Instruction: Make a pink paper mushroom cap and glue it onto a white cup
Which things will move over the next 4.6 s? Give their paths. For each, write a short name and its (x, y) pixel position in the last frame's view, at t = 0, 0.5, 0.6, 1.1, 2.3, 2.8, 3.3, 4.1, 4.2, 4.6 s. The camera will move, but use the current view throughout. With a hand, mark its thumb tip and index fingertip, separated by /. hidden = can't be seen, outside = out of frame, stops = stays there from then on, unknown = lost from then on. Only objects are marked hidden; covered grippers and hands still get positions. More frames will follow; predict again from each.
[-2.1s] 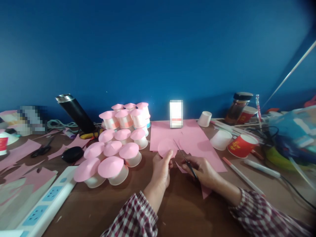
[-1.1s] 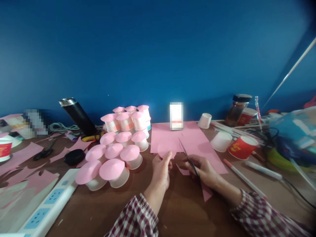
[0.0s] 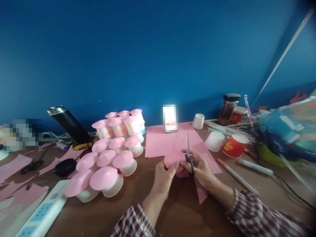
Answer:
pink paper circle: (174, 161) (171, 161) (170, 160) (163, 155) (166, 156) stops
black-handled scissors: (189, 155) (185, 156) (184, 157) (179, 161) stops
left hand: (181, 161)/(180, 162) (178, 160)/(177, 161) (176, 159)/(175, 159) (168, 155)/(167, 156) (170, 157)/(170, 159) stops
right hand: (181, 164)/(182, 151) (179, 165)/(179, 156) (180, 165)/(178, 157) (177, 171)/(173, 163) (178, 170)/(175, 169) (177, 170)/(175, 169) (177, 170)/(174, 165) stops

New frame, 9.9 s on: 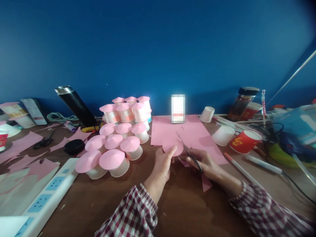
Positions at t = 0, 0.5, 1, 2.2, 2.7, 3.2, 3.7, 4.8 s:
pink paper circle: (173, 145) (172, 144) (171, 144) (170, 144) (170, 144) (169, 144) (164, 137) (167, 164)
black-handled scissors: (187, 150) (186, 150) (186, 150) (186, 151) (186, 151) (192, 148) (186, 149) (200, 138)
left hand: (177, 145)/(175, 149) (176, 145)/(174, 149) (176, 145)/(173, 148) (174, 144)/(171, 147) (174, 144)/(171, 147) (173, 144)/(170, 146) (168, 140)/(163, 143) (169, 167)/(163, 170)
right hand: (186, 159)/(181, 156) (185, 159)/(181, 156) (185, 159)/(181, 157) (183, 159)/(181, 158) (183, 158)/(181, 158) (188, 151)/(194, 149) (187, 158)/(191, 152) (203, 142)/(204, 142)

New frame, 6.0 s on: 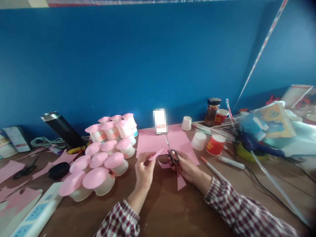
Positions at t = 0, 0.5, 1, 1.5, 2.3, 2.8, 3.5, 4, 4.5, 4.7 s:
pink paper circle: (157, 154) (163, 162) (165, 159) (144, 148) (148, 151) (148, 151) (146, 151) (143, 149) (148, 151) (153, 154)
black-handled scissors: (170, 152) (172, 153) (175, 151) (164, 161) (162, 168) (162, 168) (163, 170) (172, 158) (175, 161) (177, 164)
translucent glue stick cap: (222, 159) (222, 159) (222, 159) (222, 159) (222, 159) (222, 159) (222, 159) (222, 159) (222, 159) (217, 162)
left hand: (155, 157)/(155, 155) (156, 162)/(160, 155) (162, 160)/(161, 161) (144, 152)/(141, 157) (148, 154)/(147, 158) (149, 154)/(147, 159) (148, 154)/(146, 158) (145, 153)/(142, 157) (148, 154)/(146, 158) (153, 157)/(150, 155)
right hand: (172, 151)/(167, 154) (169, 158)/(167, 150) (170, 156)/(169, 147) (162, 169)/(160, 162) (160, 174)/(158, 169) (158, 174)/(158, 169) (159, 177)/(159, 170) (177, 162)/(175, 157) (181, 169)/(179, 158) (193, 166)/(191, 159)

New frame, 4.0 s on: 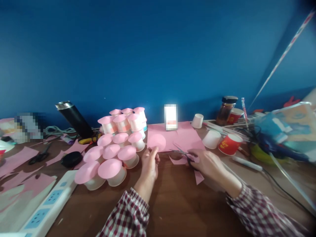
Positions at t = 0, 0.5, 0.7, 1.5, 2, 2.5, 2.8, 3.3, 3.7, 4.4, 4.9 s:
pink paper circle: (157, 143) (162, 145) (166, 149) (170, 179) stops
white glue stick: (248, 164) (248, 164) (248, 164) (247, 163) (200, 206) outside (224, 200) (205, 196) (220, 155) (213, 157) (179, 171)
translucent glue stick cap: (236, 159) (236, 159) (230, 162) (205, 177) (187, 187) (168, 193) (156, 197) (183, 196) hidden hidden hidden
left hand: (159, 147)/(155, 151) (163, 149)/(159, 152) (168, 152)/(163, 150) (168, 196)/(170, 181) (191, 208)/(191, 181) (175, 229)/(173, 232) (160, 203)/(163, 194) (193, 206)/(185, 180) (167, 175)/(167, 171) (165, 178)/(170, 173) (165, 181)/(168, 174)
right hand: (192, 159)/(189, 154) (195, 166)/(192, 155) (208, 164)/(205, 156) (248, 165)/(242, 156) (195, 197)/(186, 194) outside (212, 210)/(210, 203) (191, 203)/(195, 196) (211, 156)/(215, 154) (210, 159)/(210, 152) (179, 171)/(177, 167)

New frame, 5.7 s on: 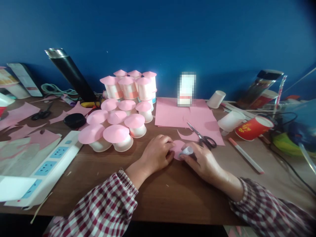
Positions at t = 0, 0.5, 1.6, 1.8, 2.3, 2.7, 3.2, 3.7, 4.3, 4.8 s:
white glue stick: (187, 152) (193, 149) (187, 151) (189, 150) (186, 152) (185, 151) (187, 150) (187, 153) (188, 149) (213, 128)
left hand: (173, 152)/(177, 148) (175, 153)/(176, 149) (173, 149)/(176, 148) (173, 149)/(176, 149) (174, 149)/(176, 149) (174, 149)/(176, 149) (174, 149)/(176, 149) (174, 149)/(176, 149) (174, 149)/(176, 148) (173, 148)/(175, 141)
right hand: (183, 154)/(183, 152) (189, 150)/(189, 151) (184, 152)/(184, 151) (186, 151)/(188, 154) (182, 155)/(183, 156) (183, 153)/(183, 152) (184, 151)/(183, 148) (185, 154)/(185, 154) (184, 151)/(183, 151) (215, 130)/(213, 127)

